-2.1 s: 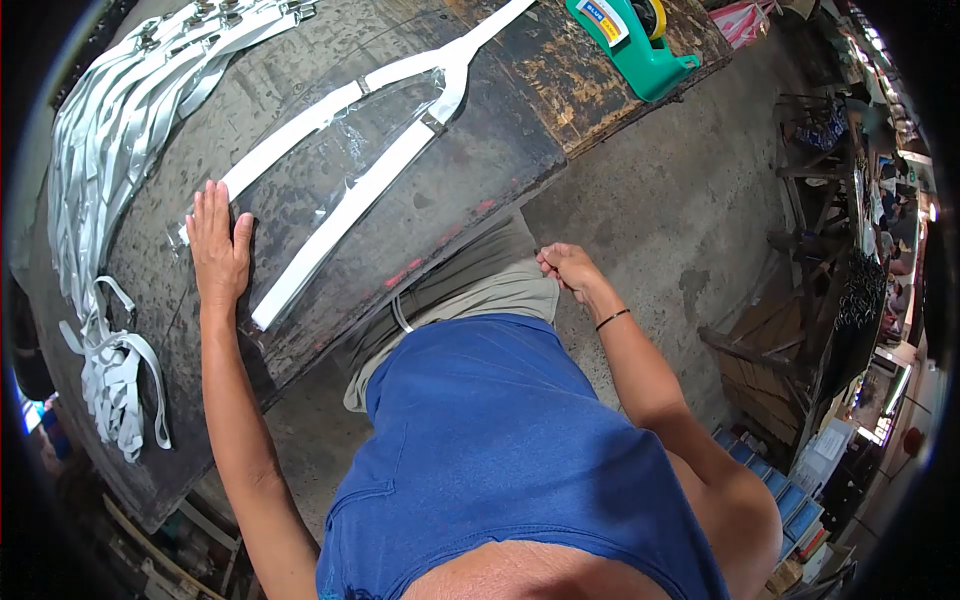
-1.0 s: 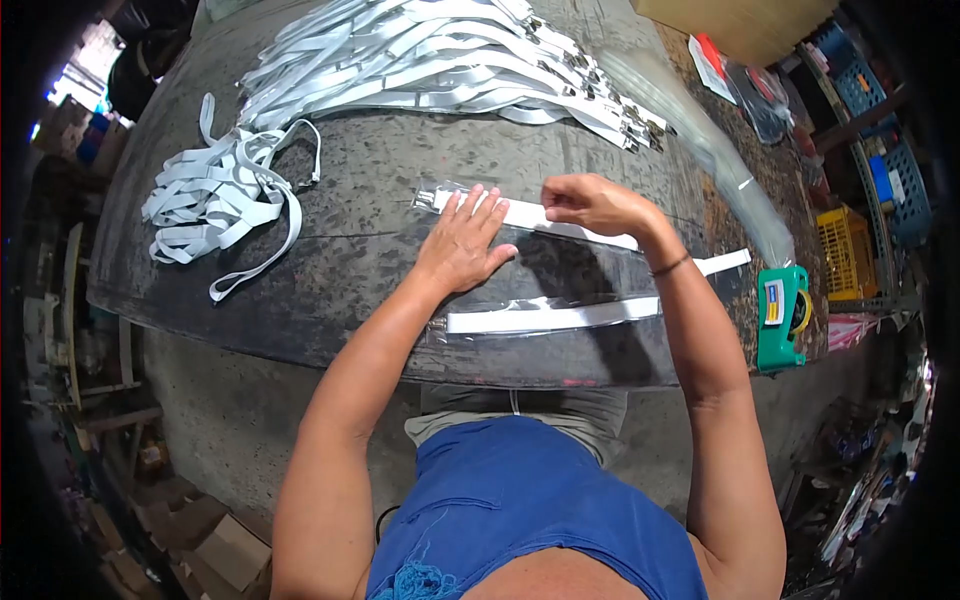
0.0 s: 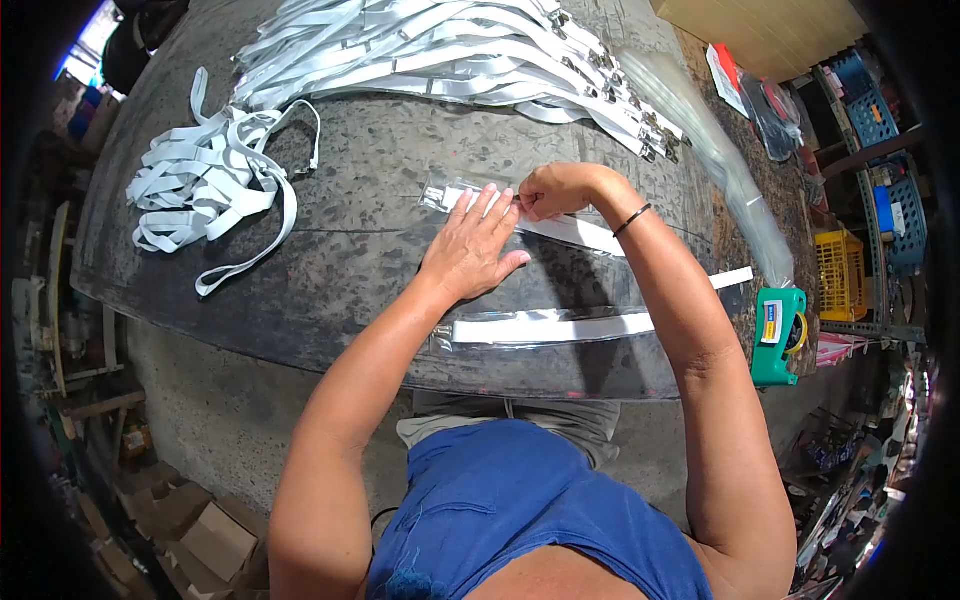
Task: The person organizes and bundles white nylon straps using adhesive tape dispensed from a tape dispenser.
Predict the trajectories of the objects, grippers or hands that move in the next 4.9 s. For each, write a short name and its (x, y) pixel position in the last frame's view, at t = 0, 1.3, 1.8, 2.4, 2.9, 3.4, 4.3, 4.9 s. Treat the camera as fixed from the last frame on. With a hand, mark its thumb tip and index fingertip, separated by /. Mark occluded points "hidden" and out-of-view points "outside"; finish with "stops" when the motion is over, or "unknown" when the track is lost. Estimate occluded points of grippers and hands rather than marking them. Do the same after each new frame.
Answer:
white Y-shaped suspenders in clear sleeves: (600, 325) (619, 246) (597, 312) (611, 297) (645, 183) (929, 293) (890, 346) (742, 214)
left hand: (525, 257)/(513, 206) (505, 246)/(514, 204) (523, 254)/(529, 215) (491, 259)/(469, 193) (370, 306)/(348, 270) (361, 305)/(350, 278) unknown
right hand: (537, 219)/(536, 215) (514, 262)/(530, 204) (715, 284)/(715, 257) (708, 296)/(716, 277) (844, 186)/(849, 160) unknown

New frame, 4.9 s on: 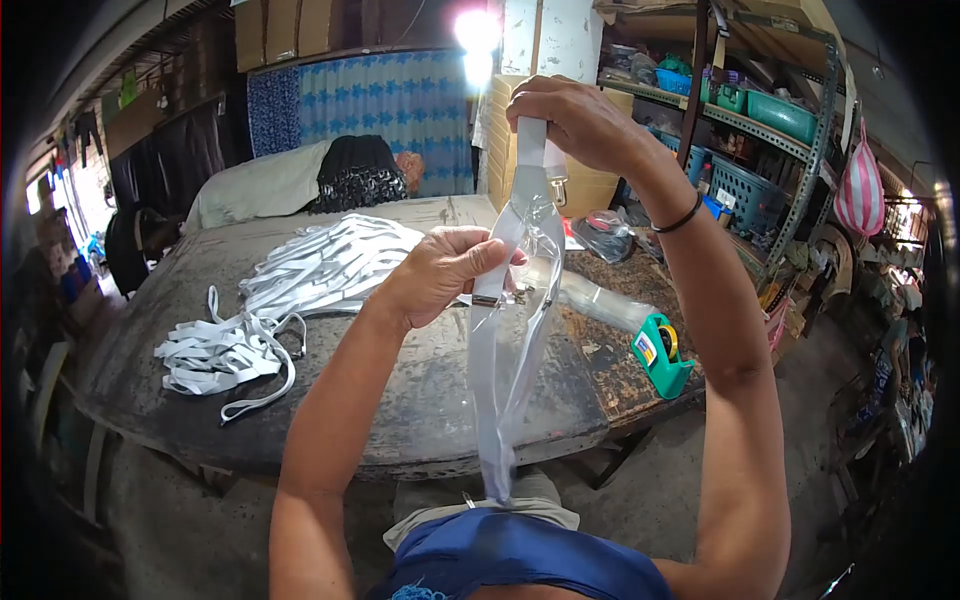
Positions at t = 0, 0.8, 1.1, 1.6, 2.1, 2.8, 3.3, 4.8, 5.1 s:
white Y-shaped suspenders in clear sleeves: (492, 277) (570, 276) (596, 234) (407, 176) (320, 193) (326, 271) (326, 271) hidden hidden
left hand: (502, 240)/(518, 258) (409, 246)/(421, 246) (374, 353)/(371, 353) (377, 410)/(368, 400) (376, 404)/(365, 394) (383, 410)/(368, 396) (368, 394)/(360, 388) (301, 265)/(301, 250) (320, 256)/(320, 244)
right hand: (535, 122)/(514, 118) (584, 90)/(575, 89) (565, 62)/(561, 64) (355, 54)/(354, 54) (362, 151)/(371, 147) (425, 290)/(433, 263) (425, 419)/(427, 389) (418, 392)/(429, 377) (418, 392)/(429, 377)

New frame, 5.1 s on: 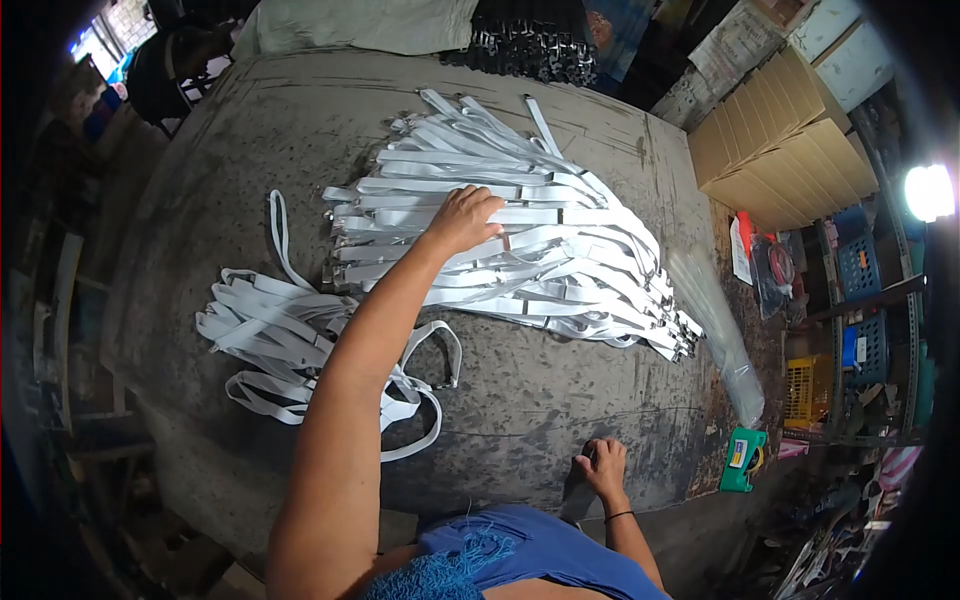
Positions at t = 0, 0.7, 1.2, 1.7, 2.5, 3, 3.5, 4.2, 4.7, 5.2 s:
white Y-shaped suspenders with metal clips: hidden hidden hidden hidden (376, 319) (420, 417) (488, 419) (516, 436) (549, 473) (592, 475)
left hand: (499, 230)/(500, 203) (519, 223)/(527, 205) (491, 235)/(495, 199) (438, 441)/(426, 439) (372, 332)/(372, 322) (517, 520)/(539, 450) (463, 478)/(546, 430) (506, 468)/(546, 408) (534, 466)/(540, 470) (551, 461)/(549, 433)
right hand: (579, 458)/(593, 445) (576, 457)/(591, 445) (578, 458)/(592, 444) (580, 458)/(593, 442) (580, 460)/(591, 443) (512, 499)/(517, 467) (562, 513)/(567, 511) (615, 510)/(618, 510) (659, 488)/(664, 486) (685, 465)/(692, 467)

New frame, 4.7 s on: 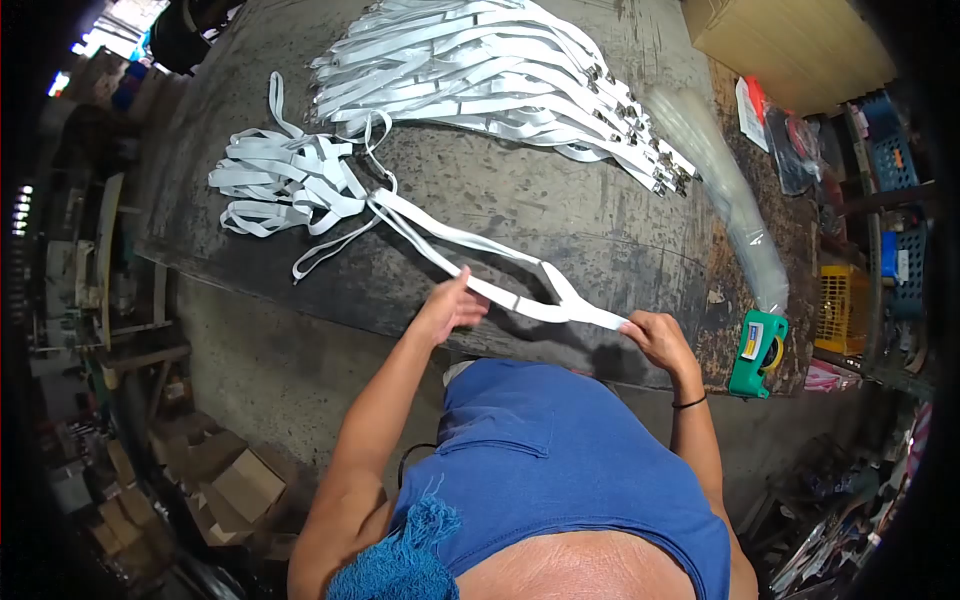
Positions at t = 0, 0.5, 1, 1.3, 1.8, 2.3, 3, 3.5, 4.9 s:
white Y-shaped suspenders with metal clips: (495, 295) (560, 322) (566, 319) (566, 319) (576, 316) (566, 315) stops
clear plastic sleeve: hidden hidden hidden hidden hidden hidden (755, 245) (760, 232) (485, 394)
left hand: (463, 268)/(475, 280) (494, 276)/(490, 239) (444, 286)/(427, 255) (421, 315)/(416, 295) (409, 305)/(405, 277) (401, 297)/(393, 284) (410, 299)/(398, 287) (414, 304)/(396, 288) (483, 419)/(467, 365)
right hand: (622, 327)/(632, 331) (676, 330)/(688, 339) (688, 320)/(702, 320) (690, 319)/(704, 319) (699, 322)/(712, 314) (725, 296)/(737, 289) (754, 247)/(755, 250) (784, 232)/(774, 238) (504, 407)/(511, 399)

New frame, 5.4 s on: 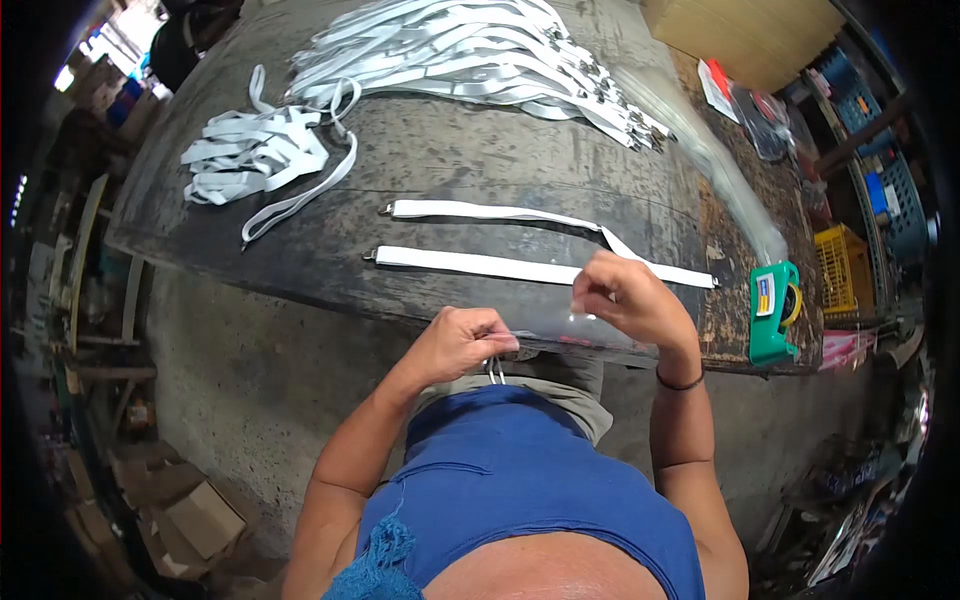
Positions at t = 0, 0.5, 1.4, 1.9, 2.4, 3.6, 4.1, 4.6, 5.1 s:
white Y-shaped suspenders with metal clips: (552, 274) (552, 274) (552, 274) (552, 274) (552, 274) (546, 222) (558, 226) (520, 268) (509, 274)
clear plastic sleeve: (547, 327) (538, 291) (508, 314) (500, 321) (459, 313) (410, 306) (432, 321) (452, 314) (462, 306)
left hand: (513, 344)/(505, 344) (526, 294)/(523, 304) (521, 324)/(518, 324) (503, 325)/(505, 324) (463, 332)/(463, 334) (405, 301)/(402, 301) (427, 328)/(427, 323) (458, 321)/(460, 323) (474, 304)/(474, 312)
right hand: (579, 308)/(584, 300) (545, 279)/(546, 257) (515, 298)/(523, 295) (500, 314)/(516, 307) (446, 284)/(450, 277) (450, 271)/(433, 259) (463, 298)/(444, 295) (474, 296)/(460, 273) (485, 286)/(470, 264)

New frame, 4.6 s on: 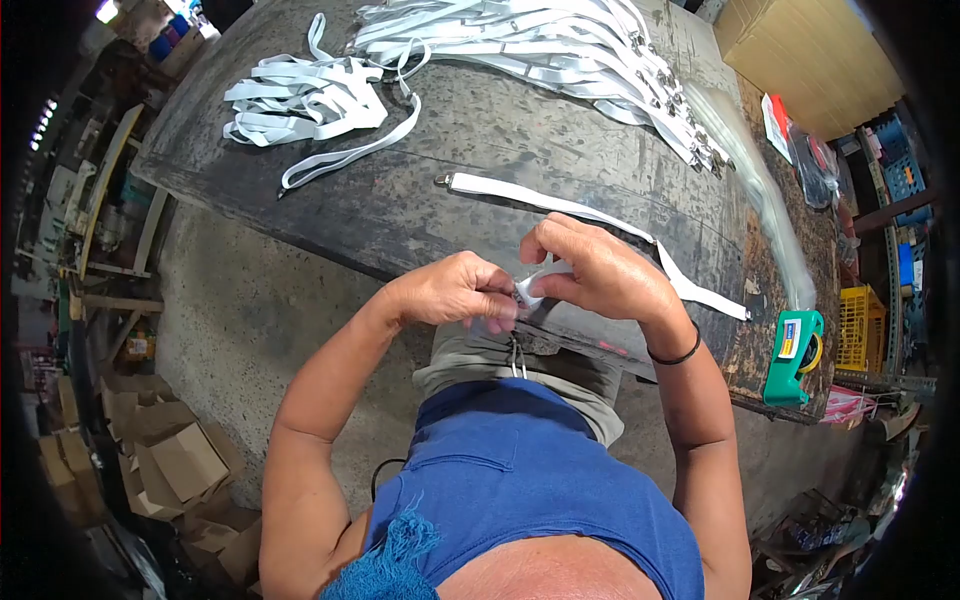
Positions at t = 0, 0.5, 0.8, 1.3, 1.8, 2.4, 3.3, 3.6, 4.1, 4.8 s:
white Y-shaped suspenders with metal clips: (570, 265) (561, 269) (563, 271) (573, 273) (578, 265) (580, 267) (620, 276) (629, 284) (600, 279) (630, 276)
clear plastic sleeve: (510, 303) (522, 296) (521, 295) (521, 297) (526, 295) (561, 281) (529, 297) (544, 304) (540, 291) (571, 287)
left hand: (516, 312)/(515, 314) (537, 298)/(532, 305) (536, 297)/(535, 297) (546, 291)/(546, 292) (570, 282)/(565, 284) (594, 248)/(594, 217) (594, 252)/(585, 214) (599, 249)/(568, 204) (326, 230)/(303, 212) (335, 252)/(314, 231)
right hand: (541, 289)/(532, 263) (554, 282)/(541, 255) (559, 286)/(549, 253) (587, 286)/(585, 266) (591, 277)/(590, 259) (587, 270)/(593, 258) (572, 268)/(569, 268) (562, 273)/(560, 270) (589, 274)/(593, 281) (633, 266)/(633, 271)

